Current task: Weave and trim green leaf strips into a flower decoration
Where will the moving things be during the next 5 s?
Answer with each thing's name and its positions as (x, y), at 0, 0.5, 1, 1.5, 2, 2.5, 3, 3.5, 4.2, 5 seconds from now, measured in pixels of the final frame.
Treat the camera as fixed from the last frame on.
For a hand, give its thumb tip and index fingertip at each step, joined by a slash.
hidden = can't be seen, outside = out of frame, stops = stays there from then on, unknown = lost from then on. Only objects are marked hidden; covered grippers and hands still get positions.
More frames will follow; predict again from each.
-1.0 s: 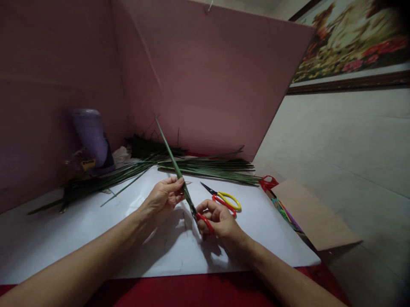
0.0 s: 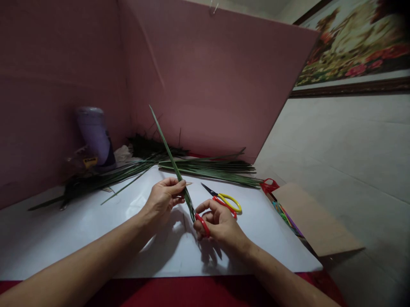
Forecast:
long green leaf strip: (178, 174) (179, 178) (181, 180) (182, 180) (180, 178) (182, 180) (184, 182) (184, 182) (184, 184) (188, 190)
right hand: (190, 225)/(197, 214) (199, 214)/(197, 214) (198, 217)/(195, 216) (196, 216)/(195, 215) (196, 221)/(196, 216) (198, 216)/(197, 215) (195, 218)/(197, 215) (194, 219)/(197, 213) (196, 221)/(198, 216) (195, 218)/(198, 214)

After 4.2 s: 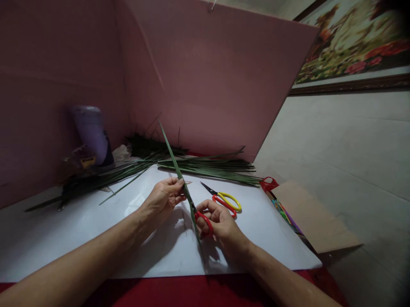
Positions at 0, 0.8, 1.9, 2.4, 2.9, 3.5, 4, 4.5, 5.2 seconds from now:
long green leaf strip: (183, 183) (187, 189) (185, 189) (186, 191) (186, 193) (185, 193) (186, 195) stops

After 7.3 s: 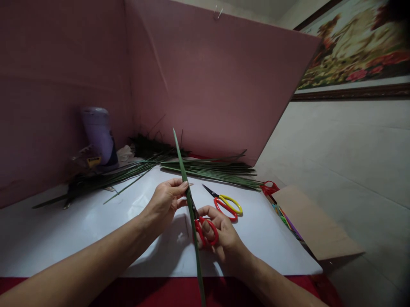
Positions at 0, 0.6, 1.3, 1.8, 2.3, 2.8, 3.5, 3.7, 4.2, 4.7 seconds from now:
long green leaf strip: (191, 207) (191, 209) (191, 210) (189, 212) (191, 212) (191, 213) stops

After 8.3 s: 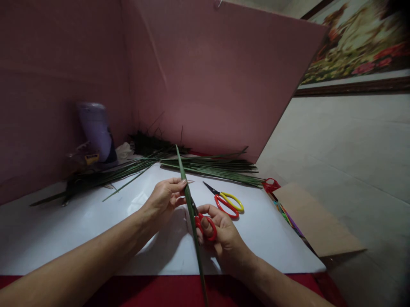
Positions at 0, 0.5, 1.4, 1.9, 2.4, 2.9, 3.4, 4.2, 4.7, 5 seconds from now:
left hand: (189, 183)/(193, 182) (191, 186)/(189, 188) (189, 182)/(192, 181) (190, 184)/(189, 186) (190, 186)/(188, 188) (190, 184)/(192, 184) stops

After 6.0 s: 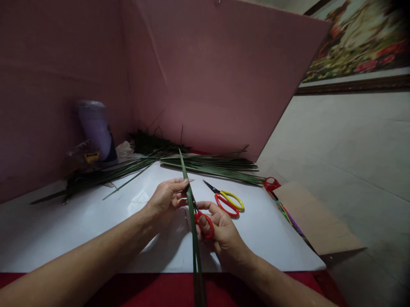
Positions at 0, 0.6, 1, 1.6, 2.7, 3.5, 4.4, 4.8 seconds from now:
long green leaf strip: (193, 222) (195, 222) (195, 222) (196, 222) (197, 223) (197, 231) stops
right hand: (199, 215)/(195, 209) (201, 212)/(196, 208) (200, 214)/(197, 208) (201, 210)/(197, 205) (202, 209)/(200, 203) stops

